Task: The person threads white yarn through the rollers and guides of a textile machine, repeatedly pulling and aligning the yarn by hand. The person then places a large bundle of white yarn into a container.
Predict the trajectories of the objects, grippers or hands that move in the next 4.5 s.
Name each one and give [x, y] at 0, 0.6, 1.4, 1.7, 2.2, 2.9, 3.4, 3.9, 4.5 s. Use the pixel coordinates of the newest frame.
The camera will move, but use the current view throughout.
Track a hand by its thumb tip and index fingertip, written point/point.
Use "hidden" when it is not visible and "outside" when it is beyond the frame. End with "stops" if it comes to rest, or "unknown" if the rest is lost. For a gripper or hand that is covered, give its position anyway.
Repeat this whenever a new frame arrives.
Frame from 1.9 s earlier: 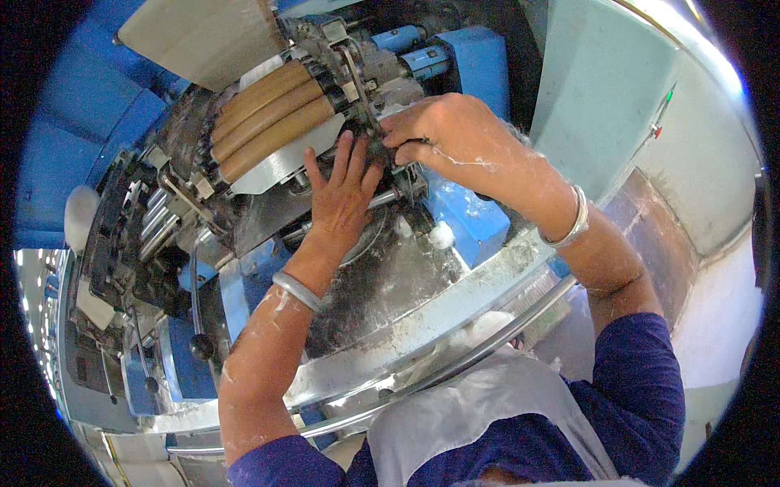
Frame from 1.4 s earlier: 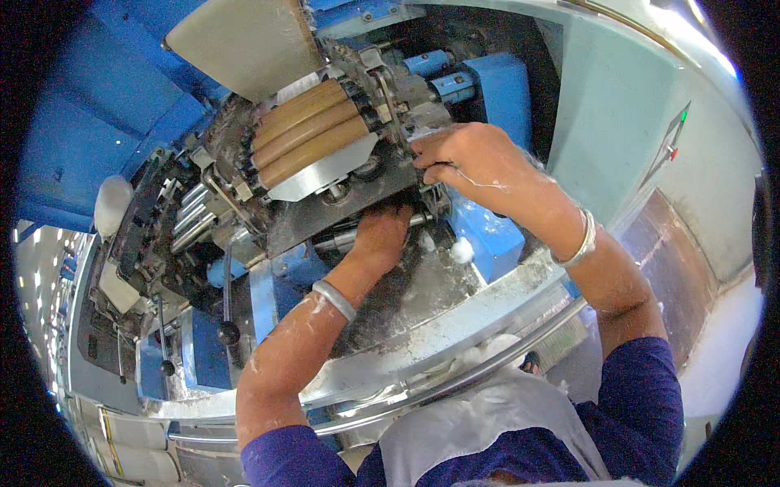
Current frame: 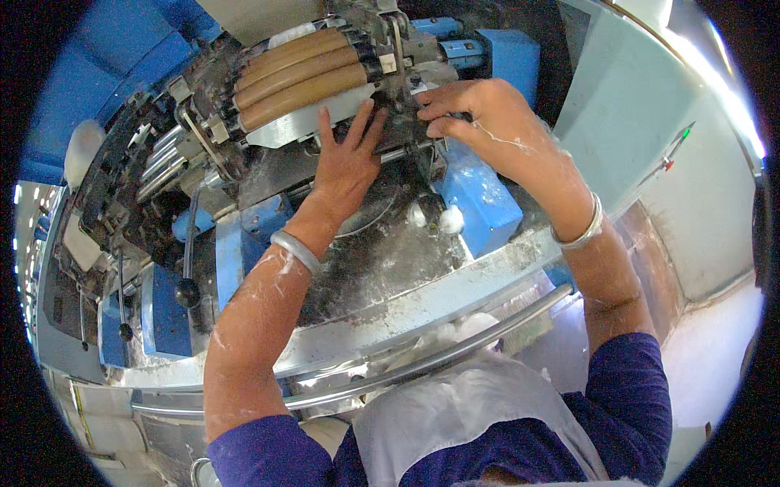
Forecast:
beige hinged roller cover with cloth belt: [262, 15] [262, 15] [262, 15] [262, 15] [262, 15] [262, 15] outside outside [288, 63]
left hand: [371, 165]/[373, 152] [423, 218]/[415, 202] [402, 163]/[399, 157] [399, 160]/[396, 151] [233, 389]/[242, 392] [261, 391]/[238, 385] [276, 395]/[242, 386] [274, 398]/[246, 391] [271, 395]/[241, 387]
right hand: [440, 130]/[434, 115] [436, 131]/[430, 115] [443, 159]/[446, 142] [449, 216]/[451, 206] [447, 269]/[435, 238] [297, 135]/[270, 103] outside outside outside

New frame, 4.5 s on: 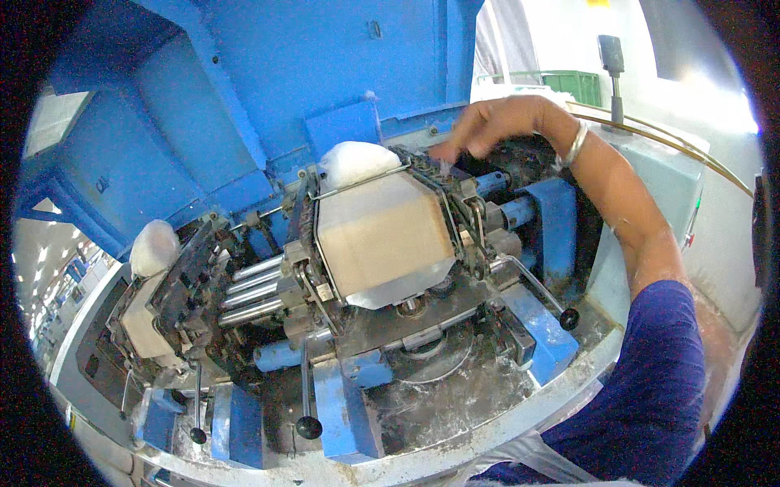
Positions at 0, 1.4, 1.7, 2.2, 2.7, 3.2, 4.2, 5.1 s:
left hand: outside outside outside outside/[290, 484] [306, 486]/[273, 468] outside/[279, 477] outside outside
right hand: [481, 161]/[456, 172] [307, 239]/[313, 223] outside outside outside [470, 453]/[472, 436] outside/[432, 478] [512, 480]/[521, 467]

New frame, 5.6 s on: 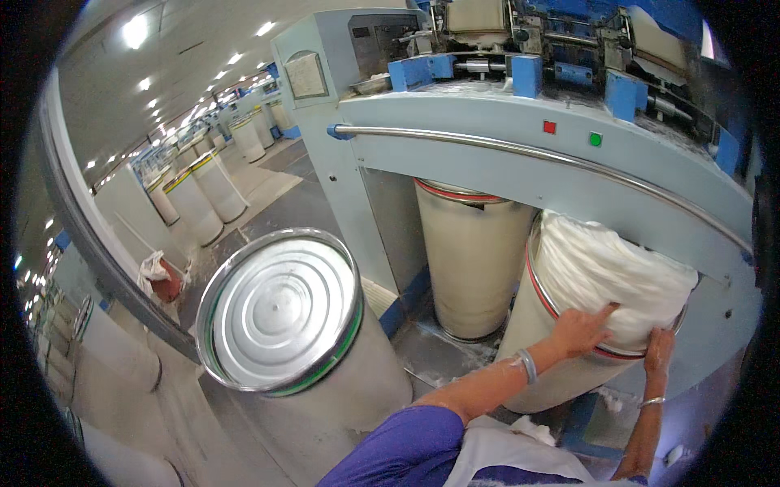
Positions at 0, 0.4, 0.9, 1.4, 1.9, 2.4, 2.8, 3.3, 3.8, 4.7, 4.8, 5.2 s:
red-rimmed can full of coiled white yarn: [591, 310] [583, 329] [609, 324] [613, 330] [627, 359] [612, 359] [622, 346] [641, 372] [613, 367] [592, 338] [592, 334] [605, 349]
loose length of white yarn: hidden hidden hidden hidden hidden hidden hidden hidden hidden [720, 332] [688, 339] hidden
left hand: [606, 333]/[612, 297] [547, 279]/[556, 264] [554, 338]/[557, 313] [559, 361]/[547, 349] outside/[587, 454] [554, 428]/[566, 392] [554, 408]/[544, 384] outside/[628, 482] [624, 449]/[620, 439] [570, 431]/[572, 412] [567, 430]/[575, 406] [572, 437]/[585, 416]
right hand: [653, 331]/[653, 338] [553, 359]/[574, 362] [525, 401]/[549, 396] [593, 434]/[611, 422] [658, 463]/[673, 446] [674, 456]/[694, 433] [629, 447]/[638, 431] [687, 425]/[692, 410] unknown

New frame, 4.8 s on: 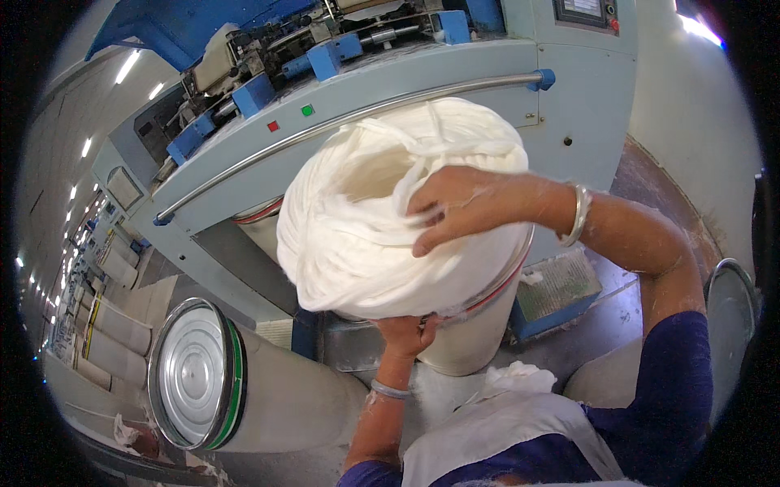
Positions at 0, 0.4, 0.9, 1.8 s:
red-rimmed can full of coiled white yarn: [414, 237] [428, 242] [446, 235] [489, 192]
loose length of white yarn: [412, 183] [511, 80] [462, 150] [583, 136]
left hand: [436, 317]/[427, 296] [445, 320]/[438, 297] [445, 318]/[434, 301] [543, 131]/[531, 134]
right hand: [422, 240]/[421, 217] [540, 28]/[505, 49] [493, 146]/[476, 140] [603, 120]/[584, 110]

